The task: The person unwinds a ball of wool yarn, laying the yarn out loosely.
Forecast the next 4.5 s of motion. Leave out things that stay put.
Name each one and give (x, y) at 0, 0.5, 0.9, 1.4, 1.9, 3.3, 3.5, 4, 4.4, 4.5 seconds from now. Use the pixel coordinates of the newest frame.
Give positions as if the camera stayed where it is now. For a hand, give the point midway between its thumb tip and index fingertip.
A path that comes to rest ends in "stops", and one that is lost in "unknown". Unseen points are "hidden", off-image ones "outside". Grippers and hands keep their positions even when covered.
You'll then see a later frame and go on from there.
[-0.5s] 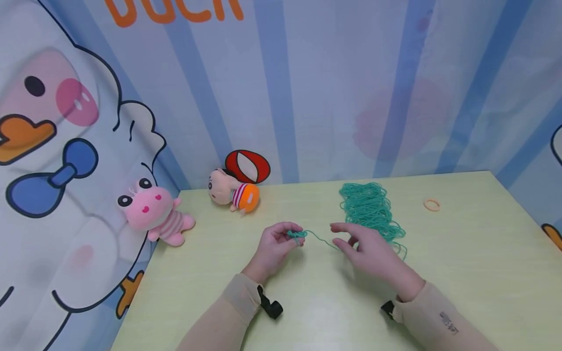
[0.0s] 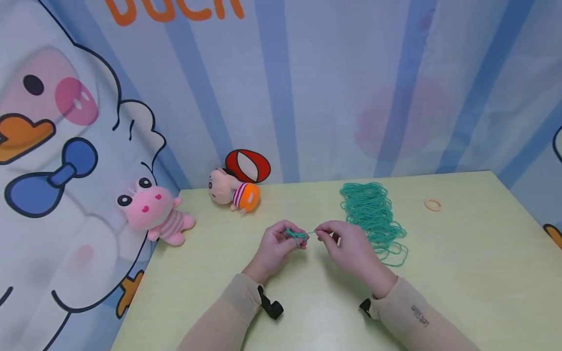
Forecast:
right hand: (313, 230) (332, 222) (370, 217) (391, 230) (359, 230) (368, 222) (381, 223) (393, 240) (330, 232) (323, 233)

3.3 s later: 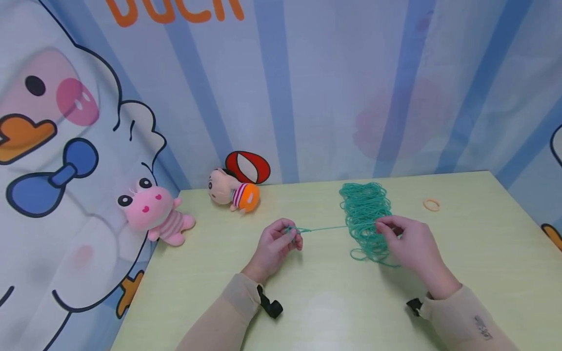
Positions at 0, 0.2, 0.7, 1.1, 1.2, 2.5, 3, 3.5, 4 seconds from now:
right hand: (367, 222) (380, 223) (392, 240) (330, 232) (322, 233) (380, 234) (322, 231) (326, 233) (355, 229)

